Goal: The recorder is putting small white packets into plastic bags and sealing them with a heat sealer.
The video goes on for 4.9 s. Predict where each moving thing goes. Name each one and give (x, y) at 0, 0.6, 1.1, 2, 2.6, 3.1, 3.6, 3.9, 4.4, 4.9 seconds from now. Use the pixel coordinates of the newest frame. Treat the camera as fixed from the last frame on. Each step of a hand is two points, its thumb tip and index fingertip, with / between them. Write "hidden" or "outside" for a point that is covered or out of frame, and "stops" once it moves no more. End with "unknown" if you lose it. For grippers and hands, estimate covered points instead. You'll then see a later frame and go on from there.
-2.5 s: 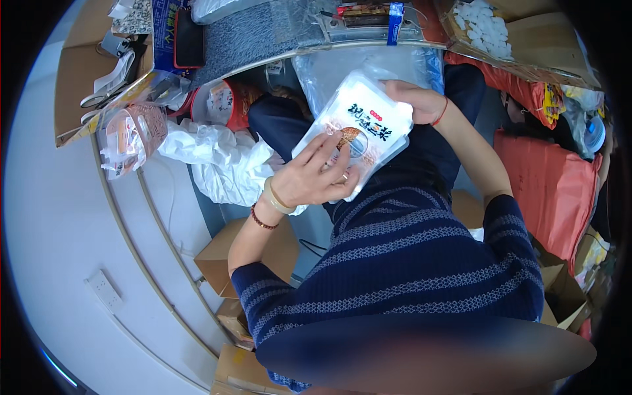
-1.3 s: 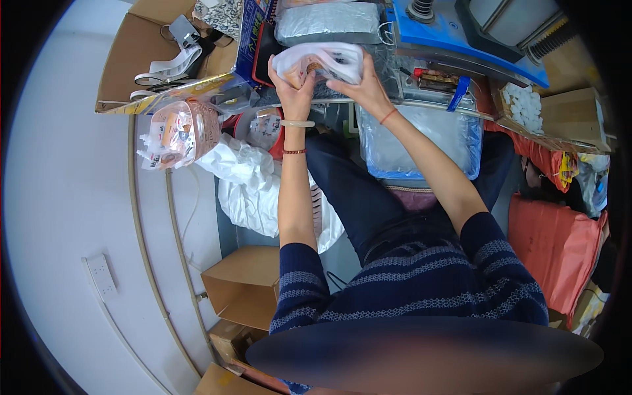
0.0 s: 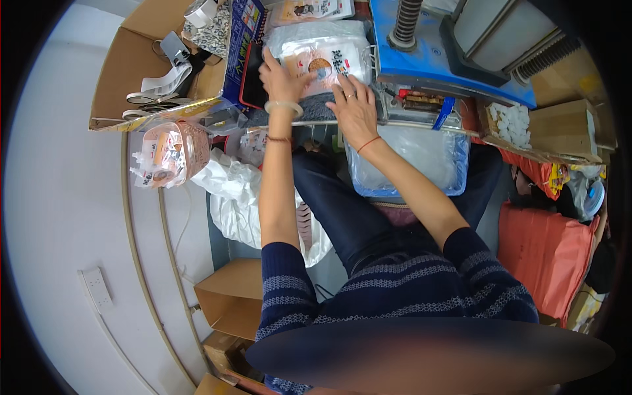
stack of printed pouches: (324, 65) (331, 81) stops
printed white pouch: hidden hidden hidden (360, 119) (428, 175) (418, 135) stops
printed white pouch: hidden hidden hidden hidden hidden hidden hidden (347, 115) (442, 159) (449, 144)
white plastic spout: hidden hidden hidden (483, 133) (450, 158) hidden hidden hidden hidden hidden
white plastic spout: hidden hidden hidden hidden hidden hidden hidden (502, 136) (484, 142) (481, 128)
left hand: (313, 73)/(273, 48) (336, 73)/(321, 48) (337, 73)/(320, 49) (350, 133)/(357, 120) (411, 177)/(410, 175) (409, 119)/(413, 119) (347, 107)/(334, 84) (335, 131)/(344, 117) (405, 157)/(407, 151) (418, 147)/(416, 143)
right hand: (329, 105)/(335, 88) (437, 147)/(435, 137) (487, 113)/(491, 101) (485, 141)/(484, 132) (453, 160)/(450, 148) (493, 127)/(494, 120) (488, 110)/(492, 103) (490, 136)/(492, 128) (448, 143)/(448, 129) (453, 129)/(452, 115)

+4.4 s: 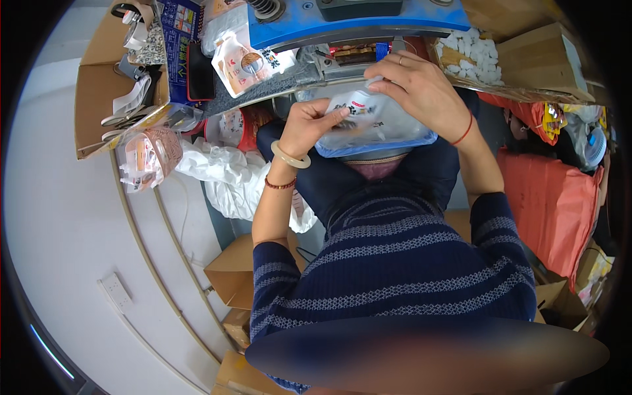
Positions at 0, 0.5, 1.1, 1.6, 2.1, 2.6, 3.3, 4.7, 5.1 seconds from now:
printed white pouch: (355, 111) (366, 92) (364, 94) (365, 84) (365, 84) hidden hidden hidden hidden
printed white pouch: hidden hidden hidden hidden (320, 94) (365, 109) (365, 86) hidden hidden
printed white pouch: hidden hidden hidden hidden hidden hidden (277, 87) (366, 84) (366, 84)
printed white pouch: hidden hidden hidden hidden hidden hidden hidden (278, 74) (310, 90)
white plastic spout: (372, 82) (379, 67) (358, 50) (357, 50) (357, 51) hidden hidden hidden hidden
white plastic spout: hidden hidden hidden hidden (367, 97) (364, 59) hidden hidden hidden
left hand: (343, 114)/(346, 107) (357, 101)/(357, 97) (353, 79)/(359, 79) (292, 68)/(278, 57) (308, 108)/(308, 98) (351, 95)/(359, 95) (288, 100)/(283, 83) (298, 85)/(279, 65) (308, 99)/(306, 92)
right hand: (375, 91)/(373, 76) (383, 75)/(381, 60) (414, 61)/(416, 52) (446, 51)/(449, 40) (376, 105)/(371, 90) (395, 64)/(397, 54) (455, 51)/(454, 43) (452, 47)/(454, 37) (380, 103)/(378, 89)

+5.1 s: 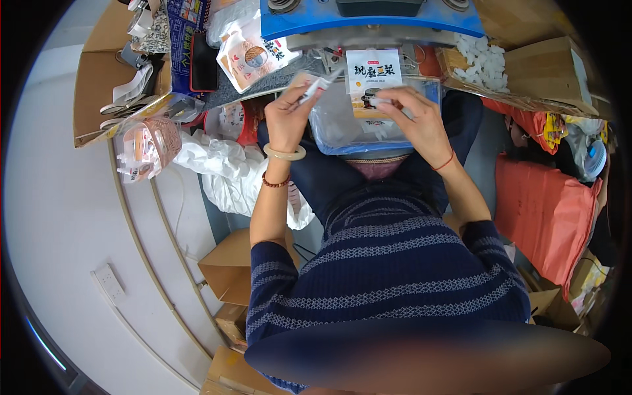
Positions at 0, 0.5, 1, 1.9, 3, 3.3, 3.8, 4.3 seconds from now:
printed white pouch: (315, 87) (370, 122) (373, 81) (373, 81) hidden hidden hidden hidden
printed white pouch: hidden hidden hidden (353, 96) (373, 85) (373, 85) hidden hidden
printed white pouch: hidden hidden hidden hidden (287, 73) (316, 88) (368, 128) (375, 83)
white plastic spout: (377, 102) (380, 74) hidden hidden hidden hidden hidden hidden
white plastic spout: hidden hidden hidden hidden hidden (385, 104) (382, 85) hidden
left hand: (314, 96)/(312, 88) (365, 104)/(372, 101) (313, 63)/(304, 59) (350, 106)/(349, 98) (297, 91)/(285, 69) (307, 100)/(306, 90) (363, 117)/(369, 114) (327, 65)/(327, 62)
right hand: (388, 104)/(386, 90) (396, 77)/(394, 64) (454, 51)/(454, 42) (394, 95)/(393, 78) (465, 56)/(460, 43) (397, 100)/(397, 91) (385, 88)/(383, 76) (454, 51)/(454, 47)

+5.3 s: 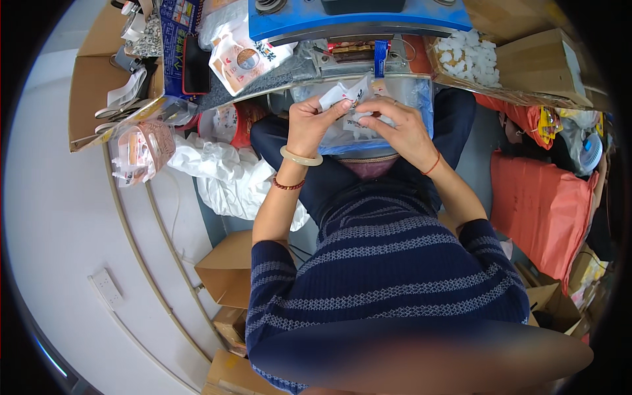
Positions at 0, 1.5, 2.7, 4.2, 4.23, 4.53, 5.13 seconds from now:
printed white pouch: (345, 98) (366, 76) hidden hidden hidden hidden hidden
printed white pouch: hidden (272, 79) (363, 124) hidden hidden hidden hidden
printed white pouch: hidden hidden hidden (352, 120) (355, 122) (362, 84) (365, 78)
left hand: (347, 102)/(347, 102) (285, 92)/(278, 80) (358, 115)/(363, 114) (344, 113)/(349, 108) (348, 115)/(354, 110) (348, 70)/(354, 70) (282, 88)/(281, 70)
right hand: (365, 123)/(362, 109) (453, 53)/(458, 46) (381, 79)/(379, 68) (368, 85)/(364, 74) (367, 88)/(364, 77) (445, 47)/(442, 39) (445, 61)/(439, 47)

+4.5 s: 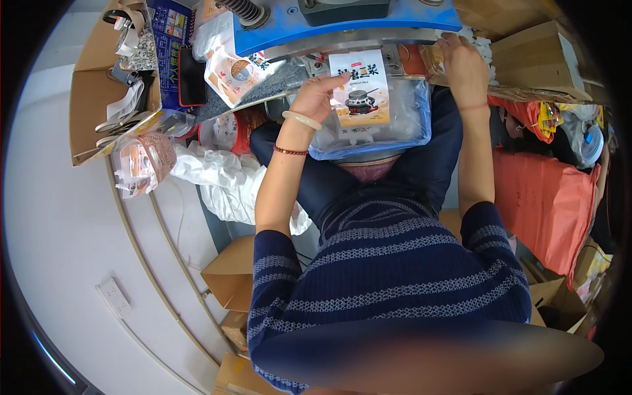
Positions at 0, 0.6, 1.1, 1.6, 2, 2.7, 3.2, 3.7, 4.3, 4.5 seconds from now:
printed white pouch: hidden (270, 83) (307, 91) (355, 106) (357, 92) (359, 87) hidden hidden hidden hidden
printed white pouch: hidden hidden hidden hidden hidden (267, 95) (342, 108) (364, 120) (360, 103) (353, 106)
white plastic spout: hidden hidden (437, 68) (368, 85) (351, 50) hidden hidden hidden hidden hidden
white plastic spout: hidden hidden hidden hidden hidden (436, 62) (361, 82) (376, 88) (361, 125) (372, 101)
left hand: (344, 75)/(350, 75) (280, 95)/(278, 77) (303, 101)/(299, 94) (344, 115)/(346, 111) (347, 79)/(356, 81) (275, 104)/(278, 89) (339, 116)/(340, 112) (360, 118)/(366, 113) (354, 105)/(359, 100) (351, 105)/(350, 101)
right hand: (441, 48)/(438, 39) (442, 61)/(435, 47) (433, 75)/(434, 59) (373, 91)/(368, 78) (427, 53)/(428, 43) (445, 66)/(440, 55) (367, 84)/(364, 71) (378, 87)/(375, 81) (365, 127)/(360, 119) (381, 105)/(376, 93)

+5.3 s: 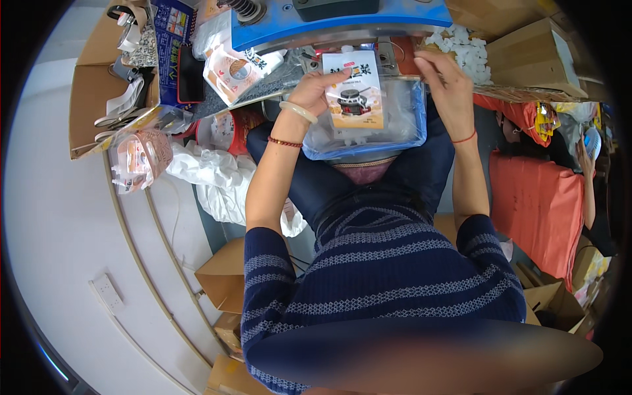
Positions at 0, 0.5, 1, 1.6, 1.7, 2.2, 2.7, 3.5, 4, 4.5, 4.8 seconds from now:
printed white pouch: hidden hidden (305, 92) (355, 103) (351, 89) (360, 82) hidden hidden hidden hidden hidden
printed white pouch: hidden hidden hidden hidden hidden (274, 77) (325, 101) (357, 92) (353, 84) hidden hidden
printed white pouch: hidden hidden hidden hidden hidden hidden hidden hidden (270, 95) (339, 103) (357, 107)
white plastic spout: (348, 49) (351, 59) (355, 69) hidden hidden hidden hidden hidden hidden hidden hidden
white plastic spout: hidden hidden (364, 95) (354, 53) hidden hidden hidden hidden hidden hidden hidden
white plastic spout: hidden hidden hidden hidden hidden hidden hidden hidden (433, 64) (352, 84) (355, 57)
left hand: (347, 74)/(353, 70) (271, 60)/(249, 51) (300, 104)/(296, 96) (342, 84)/(348, 87) (337, 74)/(343, 77) (291, 98)/(281, 74) (324, 111)/(323, 105) (344, 80)/(348, 82) (269, 106)/(275, 90) (329, 114)/(330, 110) (347, 90)/(357, 93)
right hand: (422, 63)/(422, 50) (444, 43)/(445, 34) (372, 103)/(368, 91) (407, 59)/(409, 42) (428, 49)/(429, 38) (460, 53)/(455, 41) (355, 94)/(353, 77) (426, 48)/(429, 39) (434, 68)/(433, 57) (356, 89)/(350, 75) (396, 61)/(398, 43)

